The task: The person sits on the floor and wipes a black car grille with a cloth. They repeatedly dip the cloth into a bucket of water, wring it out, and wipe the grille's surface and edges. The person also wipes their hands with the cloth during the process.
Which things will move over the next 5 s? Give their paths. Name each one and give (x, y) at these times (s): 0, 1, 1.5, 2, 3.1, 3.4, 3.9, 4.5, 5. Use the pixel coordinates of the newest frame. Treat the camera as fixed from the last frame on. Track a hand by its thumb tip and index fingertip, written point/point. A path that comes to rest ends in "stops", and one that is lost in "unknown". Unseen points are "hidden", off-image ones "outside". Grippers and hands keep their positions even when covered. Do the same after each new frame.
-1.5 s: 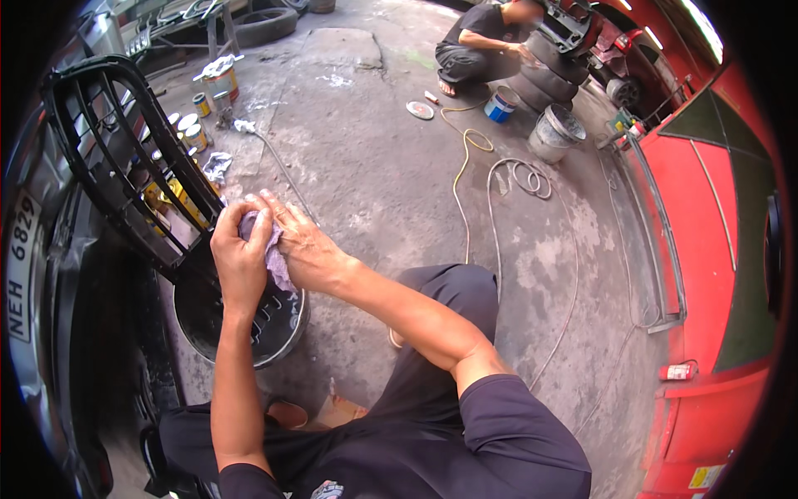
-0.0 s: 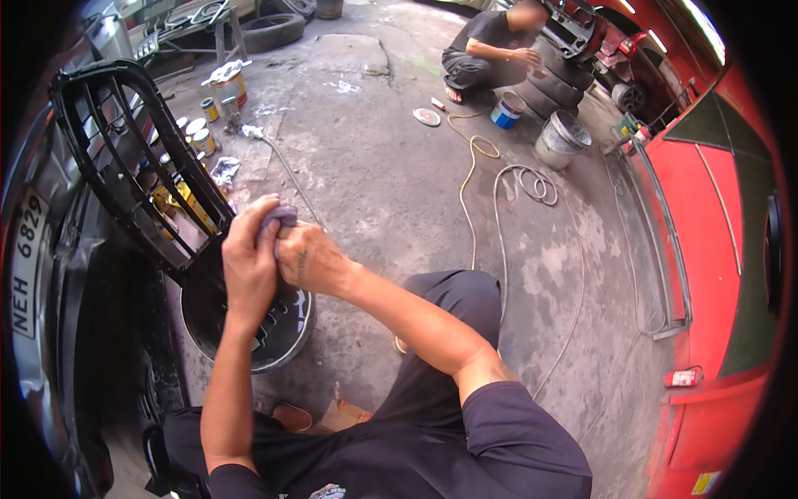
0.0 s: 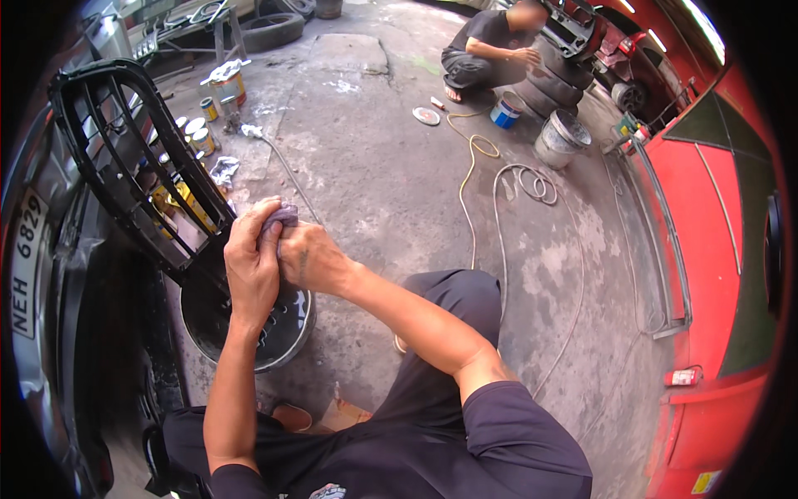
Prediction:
purple cloth: (283, 218) (277, 218) (292, 217) (325, 289) (325, 269) (235, 235) (279, 280) (294, 252) (231, 282)
left hand: (274, 224)/(275, 206) (277, 228)/(272, 203) (295, 235)/(289, 208) (310, 294)/(308, 268) (238, 234)/(267, 219) (202, 219)/(238, 214) (239, 256)/(257, 228) (252, 258)/(265, 243) (186, 233)/(225, 215)
right hand: (276, 254)/(280, 251) (279, 239)/(273, 228) (282, 246)/(277, 226) (327, 171)/(319, 152) (222, 290)/(207, 254) (233, 303)/(209, 283) (251, 236)/(229, 219) (237, 281)/(217, 235) (247, 253)/(222, 198)

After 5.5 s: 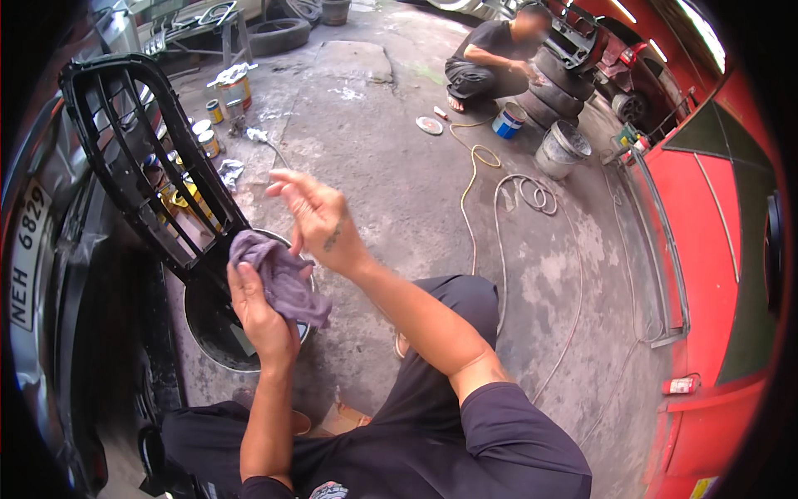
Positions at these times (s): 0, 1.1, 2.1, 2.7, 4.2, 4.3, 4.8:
purple cloth: (279, 277) (271, 282) (347, 249) (312, 225) (334, 282) (320, 270) (320, 263)
left hand: (245, 264)/(260, 238) (265, 253)/(284, 271) (347, 260)/(343, 234) (338, 246)/(340, 230) (289, 245)/(305, 224) (282, 231)/(302, 214) (279, 227)/(301, 212)
right hand: (282, 198)/(273, 178) (274, 333)/(279, 325) (330, 187)/(311, 183) (293, 242)/(289, 223) (308, 196)/(298, 220) (312, 198)/(298, 211) (302, 206)/(283, 190)

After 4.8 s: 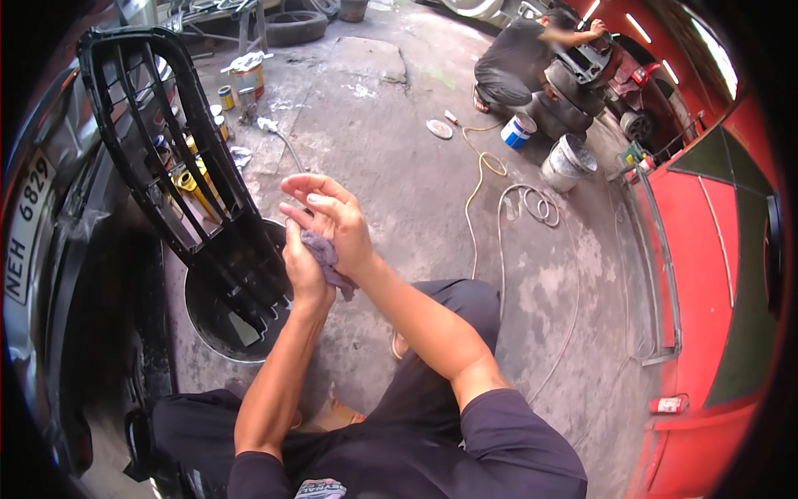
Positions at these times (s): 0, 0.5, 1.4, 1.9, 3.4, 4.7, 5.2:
purple cloth: (324, 258) (348, 260) (302, 244) (280, 245) (318, 240) (291, 295) (288, 280)
left hand: (285, 219)/(308, 205) (326, 233)/(341, 242) (243, 220)/(296, 200) (262, 209)/(285, 196) (299, 269)/(295, 224) (210, 257)/(222, 199) (249, 251)/(222, 196)
right hand: (312, 199)/(293, 182) (339, 178)/(325, 171) (296, 232)/(297, 219) (276, 265)/(284, 240) (319, 200)/(309, 199) (269, 250)/(261, 274) (266, 273)/(261, 274)

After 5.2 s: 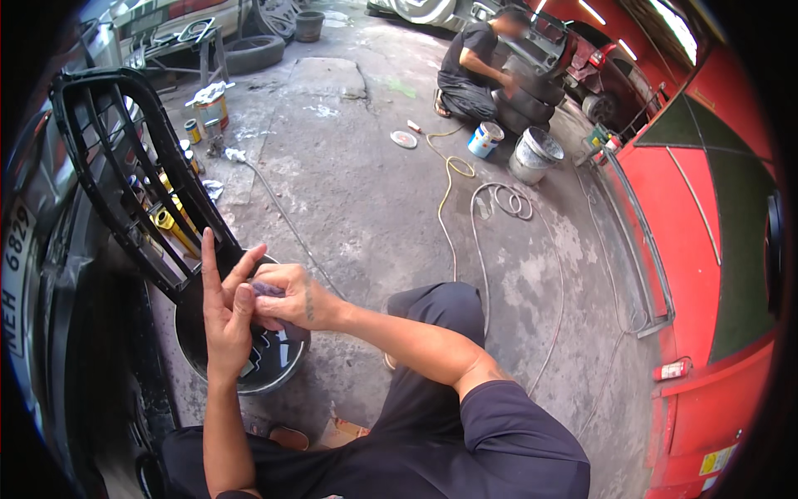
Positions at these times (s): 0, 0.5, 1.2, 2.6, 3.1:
purple cloth: (277, 306) (278, 326) (277, 305) (278, 306) (285, 322)
left hand: (238, 282)/(205, 231) (196, 290)/(183, 231) (241, 305)/(214, 236) (237, 291)/(210, 236) (243, 303)/(221, 239)
right hand: (255, 301)/(250, 303) (252, 297)/(239, 311) (262, 285)/(249, 292) (258, 284)/(248, 291) (253, 303)/(251, 315)

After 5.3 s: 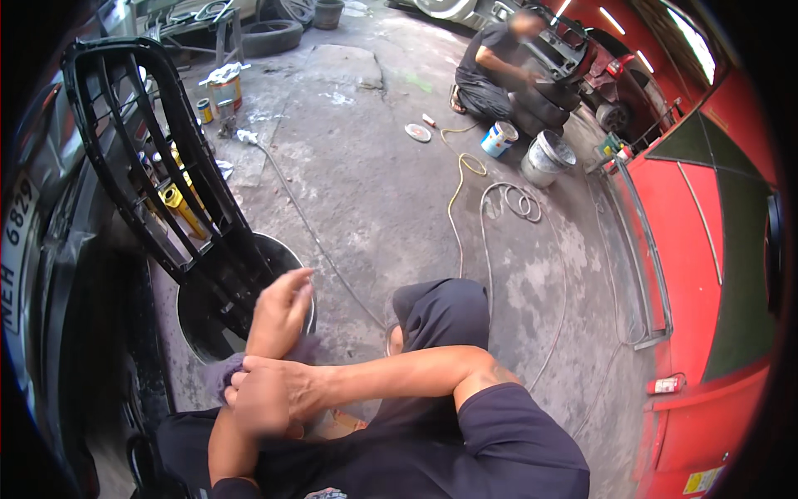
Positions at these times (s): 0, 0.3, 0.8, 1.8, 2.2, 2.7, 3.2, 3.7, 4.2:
purple cloth: (227, 377) (261, 267) (265, 305) (238, 243) (311, 252) (317, 252) (304, 270) (257, 173) (261, 210)
black car grille: (166, 177) (166, 177) (166, 177) (166, 177) (166, 177) (239, 218) (236, 214) (206, 184) (200, 196)
left hand: (312, 291)/(309, 272) (299, 316)/(299, 299) (321, 329)/(329, 299) (217, 254)/(237, 226) (143, 255)/(117, 246) (250, 274)/(205, 240) (244, 277)/(202, 246) (226, 260)/(179, 222) (214, 258)/(171, 220)
right hand: (259, 407)/(248, 392) (271, 283)/(275, 274) (269, 303)/(281, 295) (258, 297)/(249, 262) (323, 220)/(310, 219) (315, 217)/(314, 207) (298, 250)/(291, 238) (258, 189)/(235, 158) (282, 236)/(260, 226)

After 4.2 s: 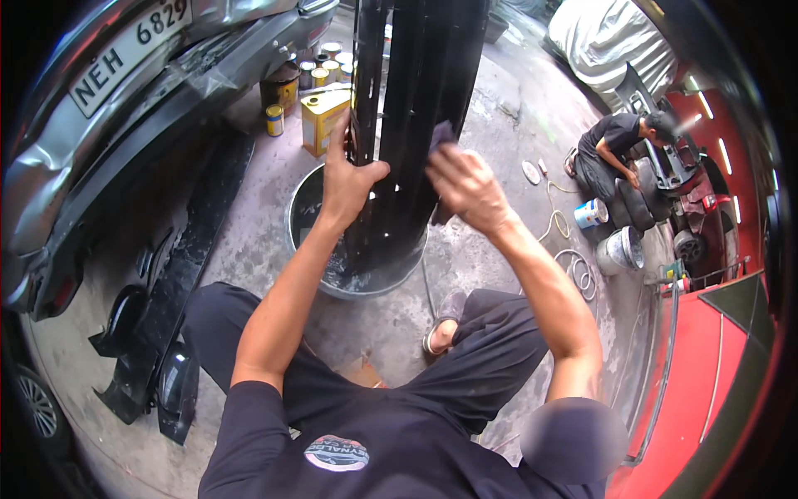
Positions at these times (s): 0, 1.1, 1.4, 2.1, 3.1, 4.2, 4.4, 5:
purple cloth: (441, 156) (431, 170) (469, 81) outside (473, 79) (536, 35) (506, 54) (531, 34)
black car grille: (409, 112) (429, 66) (432, 79) (465, 75) (461, 113) (436, 103) (427, 104) (443, 107)
left hand: (385, 166)/(355, 114) (388, 172)/(360, 107) (387, 179)/(366, 113) (389, 188)/(375, 122) (398, 194)/(381, 125) (387, 181)/(364, 119) (383, 176)/(359, 115) (386, 182)/(363, 119)
right hand: (446, 186)/(434, 167) (455, 145)/(439, 133) (491, 55)/(476, 39) outside (488, 85)/(494, 64) (567, 1)/outside (532, 34)/(539, 17) (564, 16)/outside

